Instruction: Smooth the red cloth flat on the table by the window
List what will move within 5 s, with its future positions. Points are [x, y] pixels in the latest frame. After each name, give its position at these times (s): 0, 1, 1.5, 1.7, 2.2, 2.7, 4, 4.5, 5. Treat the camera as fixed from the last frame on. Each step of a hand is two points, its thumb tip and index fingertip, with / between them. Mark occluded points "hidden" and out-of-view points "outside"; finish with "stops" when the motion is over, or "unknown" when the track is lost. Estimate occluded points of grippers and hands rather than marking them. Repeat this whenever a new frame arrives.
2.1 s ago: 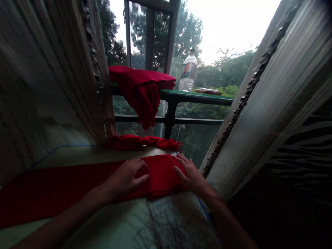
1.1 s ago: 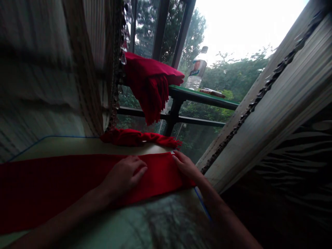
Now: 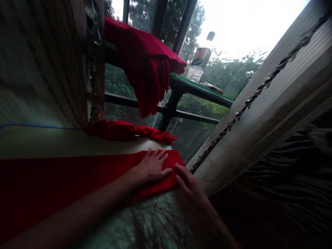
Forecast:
long flat red cloth: [91, 183] [96, 185] [99, 185] [99, 184] [97, 184] [97, 184] [92, 188] [95, 188] [95, 188]
left hand: [173, 170]/[169, 156] [177, 168]/[171, 155] [176, 167]/[171, 155] [175, 168]/[171, 155] [175, 169]/[171, 152] [119, 173]/[122, 153] [51, 171]/[61, 154] [59, 180]/[72, 160] [62, 185]/[75, 160]
right hand: [176, 175]/[171, 164] [183, 184]/[178, 168] [184, 187]/[175, 175] [190, 188]/[179, 180] [169, 166]/[167, 150] [156, 163]/[157, 152] [132, 164]/[131, 152] stops

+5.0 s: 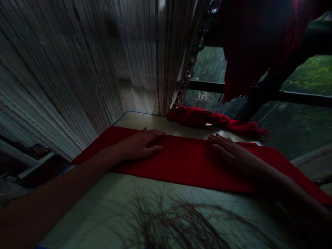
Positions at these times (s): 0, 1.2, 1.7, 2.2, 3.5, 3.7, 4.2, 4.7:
left hand: [162, 148]/[165, 134] [164, 150]/[168, 137] [165, 152]/[171, 142] [169, 155]/[177, 148] [174, 168]/[186, 159] [175, 172]/[187, 166] [177, 164]/[177, 144] [177, 164]/[176, 143]
right hand: [212, 147]/[205, 138] [212, 147]/[206, 138] [212, 148]/[205, 138] [212, 147]/[205, 138] [190, 163]/[179, 149] [189, 170]/[180, 149] [188, 176]/[180, 149] [197, 166]/[190, 140]

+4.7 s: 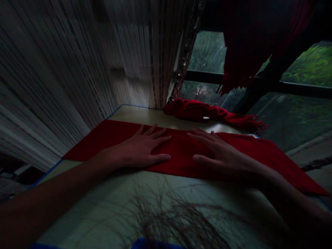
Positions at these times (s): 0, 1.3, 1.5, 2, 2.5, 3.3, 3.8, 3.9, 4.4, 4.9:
left hand: [172, 157]/[172, 137] [169, 150]/[166, 130] [180, 146]/[175, 127] [192, 157]/[189, 138] stops
right hand: [192, 159]/[187, 134] [216, 140]/[209, 128] [217, 142]/[208, 130] [210, 154]/[200, 138] [210, 154]/[201, 137] [212, 152]/[203, 137] [210, 153]/[199, 139] unknown

